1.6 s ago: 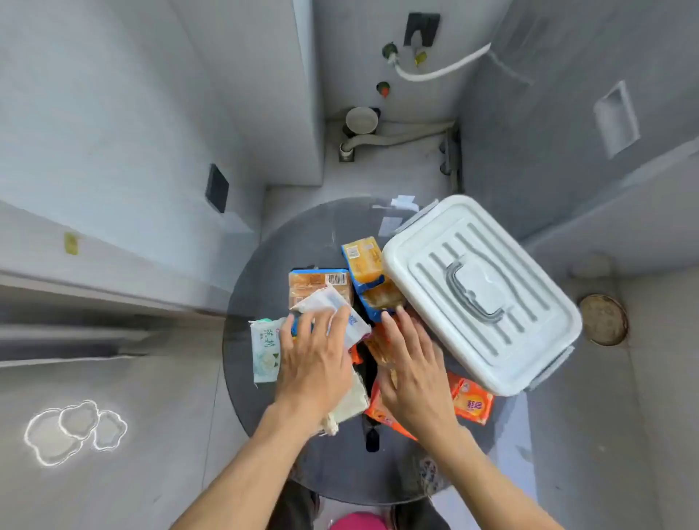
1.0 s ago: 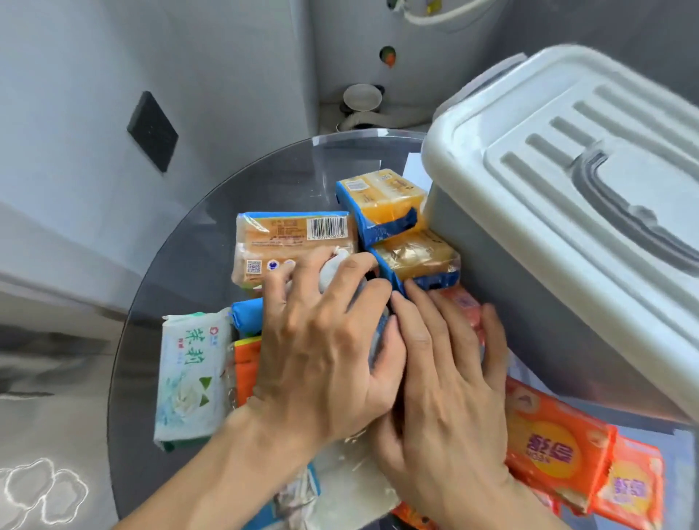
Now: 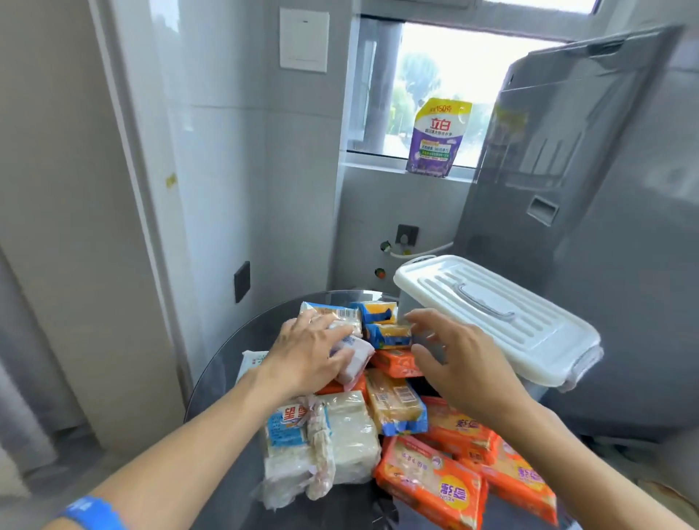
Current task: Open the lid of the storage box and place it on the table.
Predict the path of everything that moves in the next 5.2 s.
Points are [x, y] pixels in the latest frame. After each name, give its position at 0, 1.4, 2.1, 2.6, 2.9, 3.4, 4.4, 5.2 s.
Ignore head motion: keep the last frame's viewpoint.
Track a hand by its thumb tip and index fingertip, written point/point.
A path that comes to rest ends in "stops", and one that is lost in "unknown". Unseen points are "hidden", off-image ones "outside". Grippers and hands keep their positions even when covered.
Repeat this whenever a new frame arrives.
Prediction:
white storage box lid with grey handle: [494, 311] [503, 309] [490, 312] [501, 312] [502, 309] [511, 304] [522, 290] [577, 304]
light blue storage box: [481, 350] [481, 350] [481, 350] [481, 350] [481, 350] [481, 350] [461, 352] [392, 221]
left hand: [346, 346]/[352, 331] [484, 285]/[490, 290] [485, 318]/[490, 302] [510, 343]/[497, 325] [509, 354]/[498, 320] [464, 290]/[456, 264] [450, 355]/[455, 358] [385, 290]/[410, 274]
right hand: [413, 346]/[403, 317] [465, 319]/[462, 325] [604, 357]/[596, 378] [528, 357]/[524, 348] [491, 355]/[494, 330] [499, 331]/[514, 306] [487, 350]/[504, 336] [590, 321]/[601, 315]

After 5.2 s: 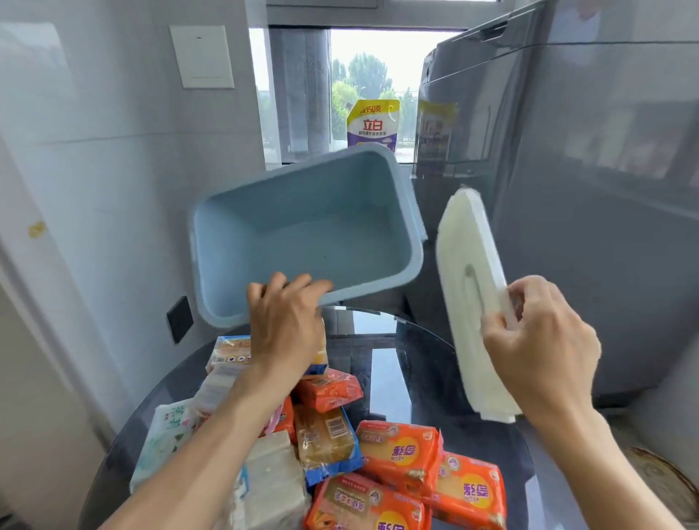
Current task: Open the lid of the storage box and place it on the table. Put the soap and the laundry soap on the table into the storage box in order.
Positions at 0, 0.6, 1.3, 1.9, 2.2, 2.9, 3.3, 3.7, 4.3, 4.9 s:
white storage box lid with grey handle: [476, 304] [430, 304] [416, 380] [437, 410] stops
light blue storage box: [306, 235] [291, 233] [330, 253] [419, 306] [421, 334] [422, 341] [422, 336] [429, 346] stops
left hand: [299, 312]/[323, 290] [290, 302]/[311, 281] [320, 310]/[347, 297] [407, 323]/[418, 328] [410, 342]/[409, 338] [357, 329]/[368, 308] [352, 316]/[367, 307] [352, 320]/[362, 319] [411, 467]/[427, 409] [292, 422]/[307, 355]
right hand: [505, 314]/[514, 306] [469, 349]/[462, 317] [450, 440]/[443, 434] [491, 323]/[476, 314] [449, 355]/[448, 350] [454, 352]/[455, 353] [457, 346]/[453, 346] [454, 360]/[449, 355] [438, 487]/[427, 441] [381, 461]/[379, 437]

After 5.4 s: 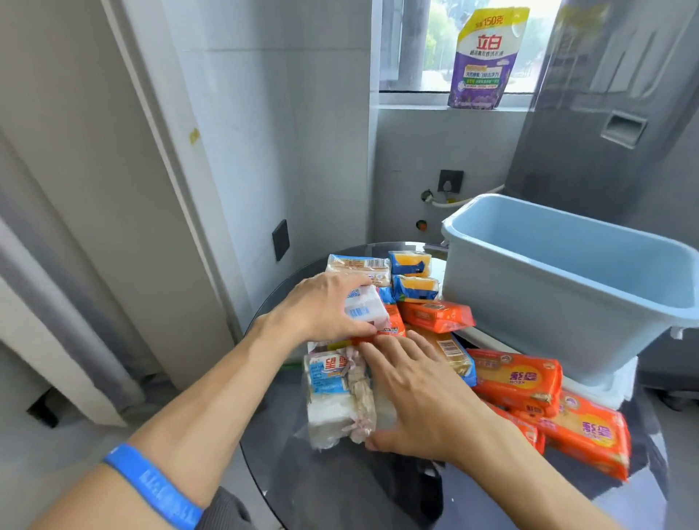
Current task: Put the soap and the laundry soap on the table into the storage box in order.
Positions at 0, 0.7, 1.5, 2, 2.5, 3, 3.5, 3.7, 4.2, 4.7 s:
light blue storage box: [562, 290] [562, 290] [544, 274] [572, 282] [563, 283] [555, 286] [550, 291] [549, 291] [568, 289] [568, 289]
bundle of white soap in tied clear plastic: [349, 393] [450, 328] outside [513, 272] [490, 267] [486, 272] [487, 273] [487, 268] hidden hidden
white soap packet with blue print: [355, 308] [349, 315] [342, 314] [342, 314] [342, 314] [342, 314] [342, 314] [342, 314] [342, 314] [379, 379]
left hand: [379, 325]/[373, 276] [375, 285]/[370, 268] [458, 248]/[458, 241] [452, 258]/[448, 256] [455, 253]/[449, 251] [459, 247]/[450, 249] [460, 250]/[449, 256] [463, 243]/[450, 249] [388, 288]/[381, 261] [382, 413]/[386, 360]
right hand: [359, 439]/[359, 341] [462, 346]/[466, 288] outside [493, 239]/[546, 243] [487, 291]/[502, 259] [510, 290]/[514, 254] [516, 282]/[513, 253] [505, 280]/[507, 262] [447, 288]/[443, 275] [430, 326]/[422, 317]

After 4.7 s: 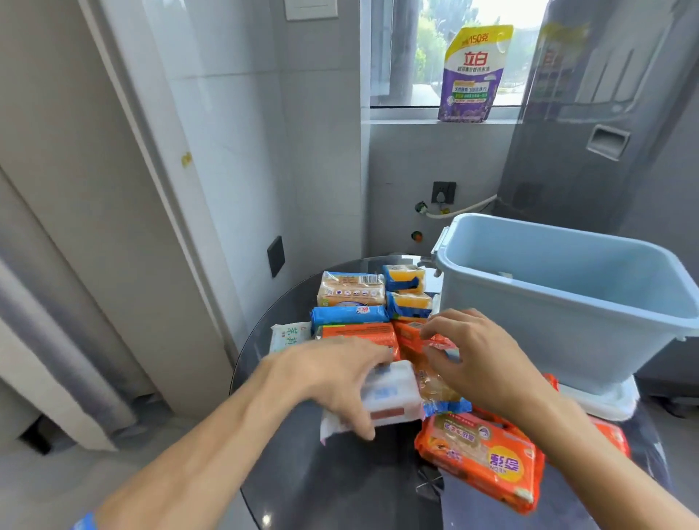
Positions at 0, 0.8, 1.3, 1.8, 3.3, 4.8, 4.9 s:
light blue storage box: [557, 301] [557, 301] [557, 301] [543, 305] [565, 307] stops
white soap packet with blue print: [374, 399] [368, 426] stops
orange Tide soap pack: [358, 339] [359, 342] [486, 271] [651, 227] hidden [565, 304] [565, 304]
left hand: [377, 435]/[380, 379] [377, 355]/[365, 307] [497, 250]/[491, 251] [472, 313]/[496, 302] [402, 288]/[409, 249] [362, 320]/[346, 274] [360, 318]/[341, 282]
right hand: [423, 344]/[415, 334] [441, 335]/[433, 327] [481, 282]/[489, 250] [623, 229]/[649, 232] [497, 304]/[490, 287] [463, 335]/[462, 326] [462, 333]/[462, 327]

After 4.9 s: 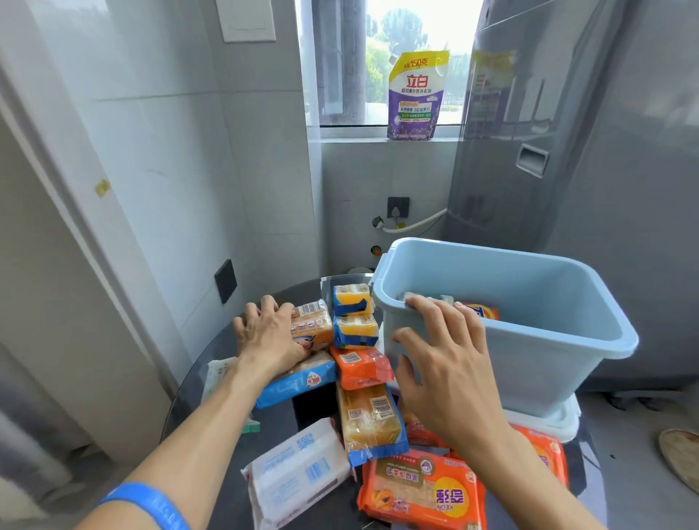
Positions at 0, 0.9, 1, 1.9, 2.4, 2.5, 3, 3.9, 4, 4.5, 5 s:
light blue storage box: [498, 322] [498, 322] [498, 322] [487, 320] [493, 320] [491, 319] [485, 325] [492, 342] [486, 343] [509, 335] [509, 335]
thick amber soap pack with blue and green label: [303, 326] [441, 290] [463, 296] [541, 316] [550, 334] [550, 334] [543, 342] [549, 345] stops
yellow soap bar in blue-edged wrapper: [371, 421] [371, 421] [371, 421] [371, 421] [371, 421] [371, 421] [371, 421] [371, 421] [371, 421] [371, 421] [358, 454]
left hand: [308, 344]/[288, 308] [447, 268]/[447, 271] [467, 291]/[465, 295] [437, 370]/[442, 355] [446, 371]/[448, 351] [445, 368]/[446, 346] [443, 371]/[447, 350] [441, 364]/[445, 339] [436, 362]/[439, 334] [288, 350]/[280, 325] [343, 461]/[385, 399]
right hand: [402, 357]/[402, 350] [447, 286]/[439, 276] [467, 287]/[465, 280] [513, 312]/[562, 288] [633, 258]/[619, 247] [594, 282]/[579, 274] [509, 342]/[487, 329] [491, 290]/[497, 309] [511, 268]/[505, 278] [419, 366]/[415, 353] [469, 346]/[454, 336]

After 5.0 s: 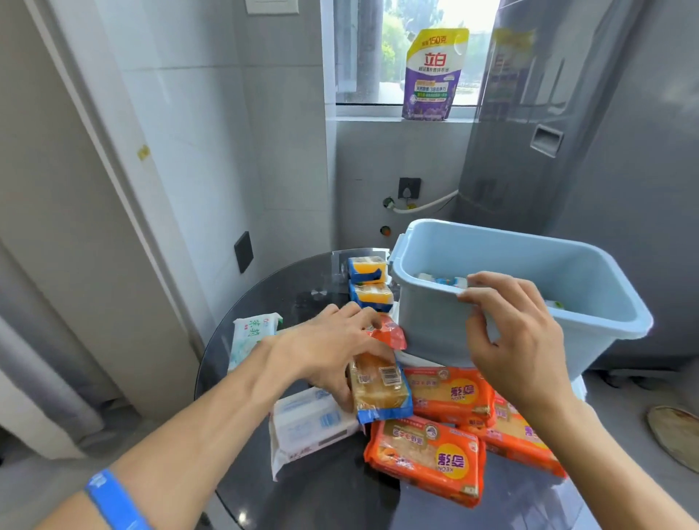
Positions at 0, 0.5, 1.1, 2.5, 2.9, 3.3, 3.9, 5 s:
yellow soap bar in blue-edged wrapper: [379, 385] [392, 355] [472, 276] [518, 276] [507, 281] [533, 282] stops
left hand: [360, 403]/[398, 353] [382, 370]/[391, 347] [425, 240]/[452, 247] [515, 286]/[471, 313] [517, 286]/[486, 322] [517, 286]/[472, 313] [518, 287]/[475, 312] [266, 317]/[251, 305]
right hand: [477, 303]/[464, 295] [467, 313]/[453, 304] [473, 274]/[477, 256] [523, 278]/[498, 273] [524, 294]/[477, 291] [556, 314]/[558, 316] [583, 318]/[602, 319] [425, 273]/[416, 293]

